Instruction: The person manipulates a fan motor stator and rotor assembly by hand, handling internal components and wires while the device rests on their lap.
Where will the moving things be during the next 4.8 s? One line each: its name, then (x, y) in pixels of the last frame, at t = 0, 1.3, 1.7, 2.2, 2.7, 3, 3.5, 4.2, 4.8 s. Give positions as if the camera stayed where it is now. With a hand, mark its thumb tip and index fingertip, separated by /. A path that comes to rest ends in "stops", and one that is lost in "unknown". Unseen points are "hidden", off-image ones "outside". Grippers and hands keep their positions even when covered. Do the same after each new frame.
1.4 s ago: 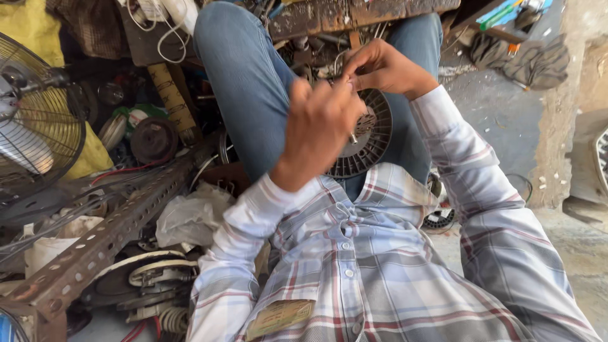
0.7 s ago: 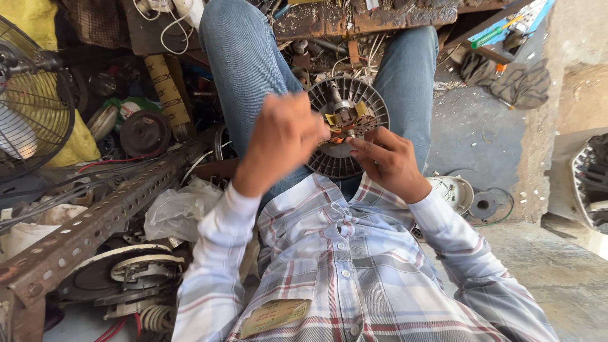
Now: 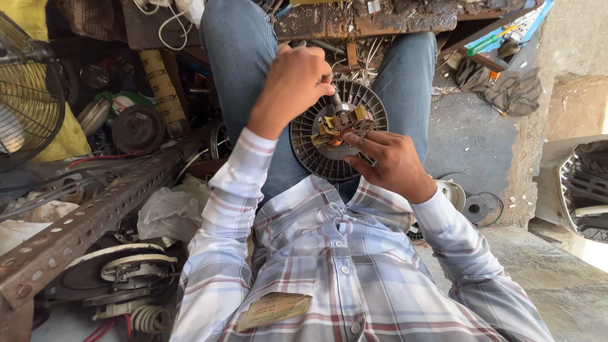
thin copper winding wire: (333, 96) (357, 126) (357, 149) (333, 144) (326, 78) (331, 99) (342, 140) (327, 97) (348, 132)
left hand: (335, 89)/(322, 87) (385, 175)/(384, 136) (363, 190)/(362, 181) (327, 148)/(315, 152) (325, 67)/(309, 69) (327, 86)/(323, 90) (344, 176)/(344, 164) (324, 83)/(312, 86) (348, 145)/(346, 148)
right hand: (350, 161)/(349, 141) (347, 99)/(347, 100) (360, 91)/(357, 92) (355, 159)/(358, 142) (381, 105)/(390, 115) (334, 110)/(329, 106) (349, 108)/(339, 105) (349, 159)/(351, 146) (342, 111)/(336, 106)

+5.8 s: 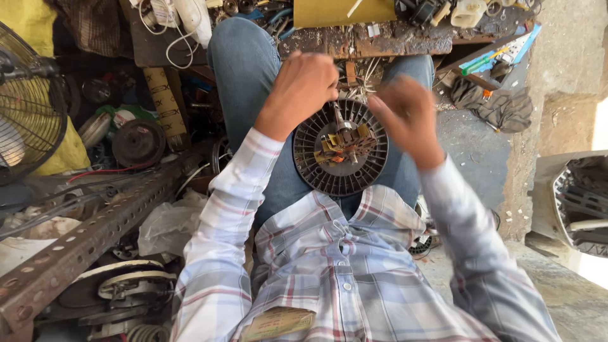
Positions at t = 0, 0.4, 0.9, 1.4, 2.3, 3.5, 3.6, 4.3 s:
thin copper winding wire: (336, 101) (356, 136) (335, 174) (340, 98) (329, 165) (339, 175) (331, 165) (342, 95)
left hand: (337, 89)/(323, 88) (365, 155)/(355, 158) (328, 181)/(321, 181) (342, 87)/(330, 90) (323, 171)/(316, 173) (337, 195)/(329, 190) (323, 168)/(313, 173) (338, 82)/(329, 87)
right hand: (369, 101)/(379, 105) (351, 119)/(346, 115) (350, 176)/(349, 161) (356, 114)/(371, 113) (348, 174)/(346, 159) (351, 162)/(348, 152) (348, 170)/(345, 156) (337, 100)/(332, 94)

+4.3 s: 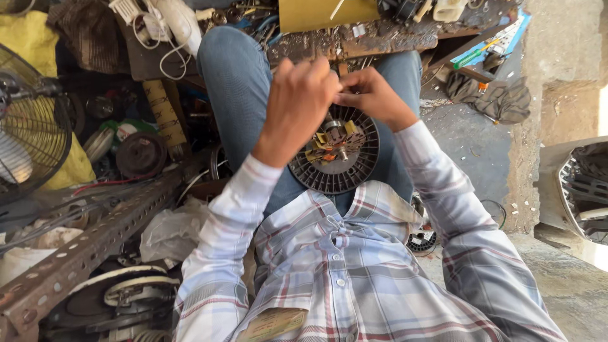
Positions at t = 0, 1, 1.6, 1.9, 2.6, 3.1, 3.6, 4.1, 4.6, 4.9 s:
motor armature on round black finned disc: (334, 145) (332, 139) (334, 141) (335, 146) (334, 135) (333, 143) (333, 144) (331, 133) (331, 138) (330, 140)
thin copper winding wire: (337, 96) (339, 173) (330, 92) (347, 101) (337, 168) (322, 90) (348, 132) (335, 169) (326, 117) (329, 104)
left hand: (332, 84)/(323, 89) (337, 197)/(332, 192) (328, 76)/(319, 80) (332, 84)/(329, 90) (333, 174)/(325, 176) (321, 78)/(312, 81) (355, 147)/(344, 149) (333, 183)/(321, 185) (325, 112)/(317, 109) (331, 94)/(321, 97)
right hand: (333, 101)/(328, 96) (355, 156)/(348, 146) (353, 113)/(352, 108) (336, 109)/(333, 104) (348, 167)/(343, 157) (362, 110)/(375, 122) (345, 115)/(341, 113) (345, 158)/(341, 145) (342, 169)/(338, 146) (360, 133)/(372, 133)

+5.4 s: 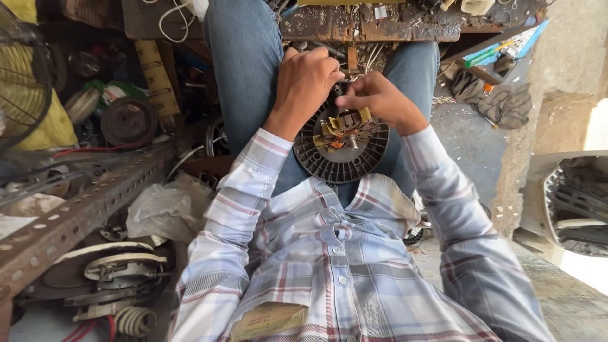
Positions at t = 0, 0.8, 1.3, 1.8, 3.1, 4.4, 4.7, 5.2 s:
thin copper winding wire: (340, 86) (363, 113) (352, 170) (329, 103) (340, 115) (355, 149) (343, 160) (335, 67)
left hand: (345, 71)/(332, 73) (368, 127)/(359, 134) (352, 196)/(348, 190) (326, 90)/(314, 89) (340, 110)/(320, 109) (355, 179)/(350, 175) (337, 174)/(329, 175) (333, 44)/(322, 49)
right hand: (344, 104)/(349, 107) (355, 102)/(353, 98) (373, 103)/(372, 99) (349, 165)/(352, 143) (351, 156)/(351, 139) (363, 99)/(358, 94) (356, 151)/(352, 137) (373, 108)/(380, 106)

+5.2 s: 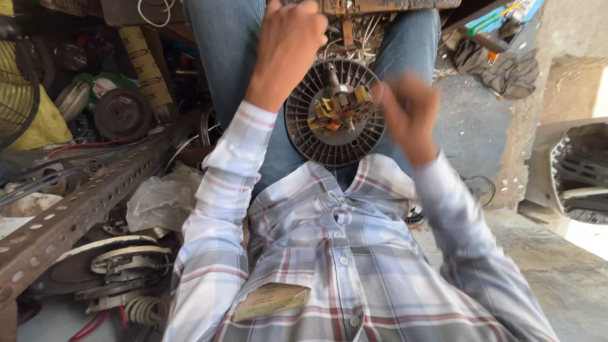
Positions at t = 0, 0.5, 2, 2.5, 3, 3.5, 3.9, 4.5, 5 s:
thin copper winding wire: (327, 50) (356, 106) (352, 129) (326, 87) (348, 62) (344, 150) (332, 88) (339, 60) (352, 132)
left hand: (323, 26)/(313, 32) (360, 129)/(352, 129) (345, 159)/(344, 160) (323, 79)/(309, 83) (347, 46)/(333, 51) (340, 176)/(338, 170) (330, 81)/(318, 79) (337, 23)/(333, 30) (346, 164)/(346, 159)
right hand: (368, 92)/(375, 89) (353, 90)/(350, 87) (367, 88)/(361, 84) (346, 147)/(346, 129) (345, 67)/(341, 63) (367, 120)/(360, 116) (346, 146)/(348, 123) (336, 83)/(343, 79) (362, 80)/(359, 75)

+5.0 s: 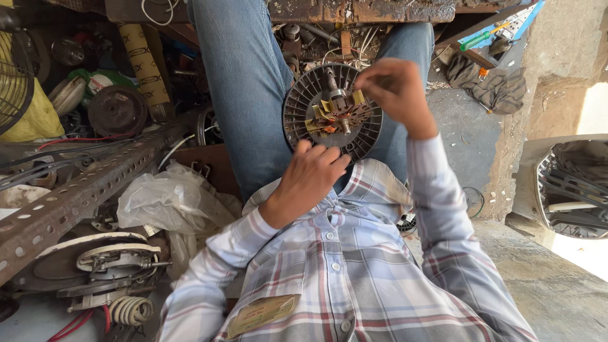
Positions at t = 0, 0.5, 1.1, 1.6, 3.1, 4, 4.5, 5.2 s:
thin copper winding wire: (351, 136) (331, 89) (329, 94) (313, 111) (286, 158) (319, 69) (320, 43) (350, 133)
left hand: (344, 168)/(345, 163) (331, 81)/(318, 79) (332, 91)/(317, 85) (311, 112)/(296, 108) (296, 188)/(274, 182) (315, 60)/(301, 54) (299, 11)/(295, 29) (345, 178)/(348, 165)
right hand: (363, 84)/(360, 79) (347, 142)/(347, 124) (358, 111)/(365, 114) (326, 114)/(328, 101) (322, 137)/(319, 122) (344, 146)/(348, 130) (368, 83)/(373, 92) (348, 93)/(342, 89)

